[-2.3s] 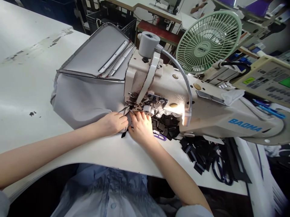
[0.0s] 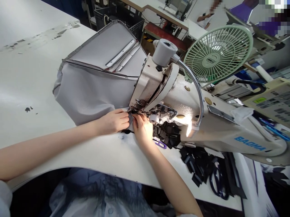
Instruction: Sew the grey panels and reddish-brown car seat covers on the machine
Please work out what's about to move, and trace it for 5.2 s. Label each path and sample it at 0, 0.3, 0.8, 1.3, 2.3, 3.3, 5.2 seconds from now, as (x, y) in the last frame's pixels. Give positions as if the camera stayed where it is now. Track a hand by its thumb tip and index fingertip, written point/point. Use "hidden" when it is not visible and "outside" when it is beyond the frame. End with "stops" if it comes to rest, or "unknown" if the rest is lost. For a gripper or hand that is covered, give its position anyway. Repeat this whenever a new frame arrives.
reddish-brown seat cover with grey backing: (100, 81) (99, 81) (98, 81) (99, 79) (105, 78) outside (5, 174)
left hand: (127, 123)/(124, 126) (128, 121)/(125, 124) (125, 126)/(126, 127) (125, 122)/(127, 124) (128, 116)/(130, 116) outside (75, 124)/(94, 118)
right hand: (135, 119)/(132, 116) (136, 119)/(133, 114) (133, 119)/(131, 114) (132, 125)/(129, 122) (136, 121)/(132, 116) (115, 94)/(112, 99) (121, 141)/(117, 132)

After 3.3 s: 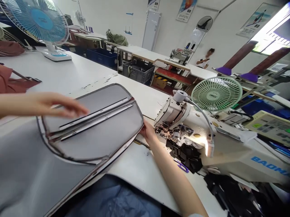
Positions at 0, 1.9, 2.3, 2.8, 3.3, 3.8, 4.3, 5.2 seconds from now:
reddish-brown seat cover with grey backing: (72, 148) (79, 167) (77, 163) (85, 140) (101, 136) (100, 133) (94, 135) (99, 132)
small black tab: hidden hidden hidden hidden hidden (188, 152) (147, 146) (145, 140)
left hand: (74, 119)/(80, 115) (118, 138)/(130, 134) (97, 120)/(113, 118) (140, 116)/(143, 119) unknown
right hand: (143, 119)/(140, 122) (150, 155)/(145, 148) (128, 146)/(132, 128) (123, 153)/(121, 145) (137, 161)/(133, 151) (184, 157)/(182, 156) (150, 149)/(151, 150) (146, 150)/(145, 148)

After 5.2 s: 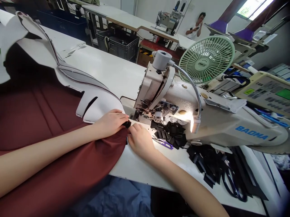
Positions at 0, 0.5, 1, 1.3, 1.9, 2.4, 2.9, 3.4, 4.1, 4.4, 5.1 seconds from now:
reddish-brown seat cover with grey backing: (57, 124) (65, 119) (74, 116) (75, 115) (77, 114) (78, 110) (73, 111) (73, 109) (76, 111) (75, 112) (102, 126)
small black tab: (127, 124) (133, 119) (136, 116) (136, 116) (135, 115) hidden hidden hidden hidden hidden hidden
left hand: (125, 124)/(128, 122) (130, 121)/(131, 118) (133, 117)/(135, 114) (134, 116)/(135, 114) (133, 115)/(134, 114) (135, 127)/(134, 120) (126, 127)/(128, 125) (128, 120)/(125, 123) (129, 119)/(129, 120) (129, 123)/(128, 121) (132, 125)/(133, 121)
right hand: (129, 134)/(128, 132) (128, 141)/(126, 133) (133, 136)/(129, 128) (133, 136)/(129, 128) (131, 136)/(129, 127) (138, 128)/(133, 122) (137, 125)/(133, 122) (134, 122)/(133, 122) (132, 124)/(130, 125) (127, 137)/(127, 134) (176, 157)/(173, 151)

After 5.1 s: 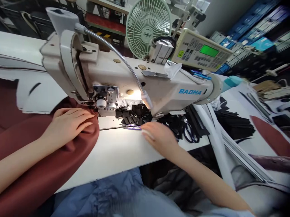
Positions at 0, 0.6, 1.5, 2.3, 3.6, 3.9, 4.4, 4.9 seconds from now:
reddish-brown seat cover with grey backing: (39, 139) (1, 135) outside outside outside outside outside outside
small black tab: hidden (162, 124) (94, 117) (94, 115) hidden hidden hidden hidden
left hand: (89, 121)/(93, 116) (89, 119)/(93, 117) (90, 119)/(92, 115) (90, 115)/(96, 114) (92, 105)/(93, 103) (86, 113)/(90, 114) (83, 119)/(91, 110) unknown
right hand: (142, 134)/(139, 129) (167, 124)/(165, 123) (101, 122)/(100, 125) (95, 130)/(91, 125) (91, 127)/(91, 117) (56, 157)/(45, 152) outside outside

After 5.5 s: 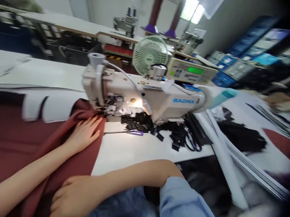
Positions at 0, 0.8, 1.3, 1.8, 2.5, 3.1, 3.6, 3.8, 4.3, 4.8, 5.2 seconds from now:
reddish-brown seat cover with grey backing: (43, 145) (76, 140) (32, 146) (14, 152) (16, 151) (26, 137) (30, 121) (28, 119) (16, 119) (20, 127) (25, 122)
long black plastic strip: hidden (214, 116) (120, 147) (93, 157) (98, 154) (102, 143) (104, 133) (105, 131) (103, 129) stops
left hand: (98, 129)/(100, 118) (98, 128)/(101, 119) (100, 129)/(106, 121) (96, 123)/(105, 118) (99, 124)/(106, 118) (102, 115)/(104, 112) (103, 109)/(106, 103) (104, 105)/(106, 104) (67, 170)/(81, 156) (91, 166)/(95, 161) (89, 161)/(94, 159)
right hand: outside (213, 125)/(209, 129) (128, 161)/(125, 157) (99, 142)/(99, 145) (104, 143)/(103, 147) (106, 131)/(106, 134) (108, 124)/(104, 122) (109, 122)/(105, 119) (107, 136)/(106, 138) stops

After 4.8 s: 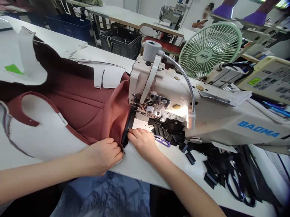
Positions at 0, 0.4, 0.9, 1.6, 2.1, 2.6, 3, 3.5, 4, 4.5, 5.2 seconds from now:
reddish-brown seat cover with grey backing: (70, 105) (74, 103) (76, 105) (80, 105) (78, 105) (81, 98) (84, 88) (84, 80) (89, 73) (87, 78) (68, 117)
long black plastic strip: (128, 127) (129, 125) (132, 127) (135, 126) (137, 124) (134, 120) (135, 113) (136, 106) hidden hidden (118, 83)
left hand: (111, 161)/(115, 159) (110, 156)/(115, 155) (109, 157)/(118, 156) (111, 160)/(115, 160) (115, 158)/(126, 149) (115, 152)/(126, 143) (122, 135)/(130, 130) (129, 120)/(135, 118) (130, 113)/(129, 114) (98, 111)/(89, 106) (125, 128)/(120, 130)
right hand: (131, 136)/(129, 137) (131, 135)/(129, 138) (128, 149)/(126, 149) (126, 148)/(127, 153) (123, 163)/(121, 154) (119, 156)/(120, 155) (130, 140)/(128, 137) (136, 129)/(132, 123) (139, 124)/(134, 116) (133, 117)/(132, 117) (121, 137)/(121, 136)

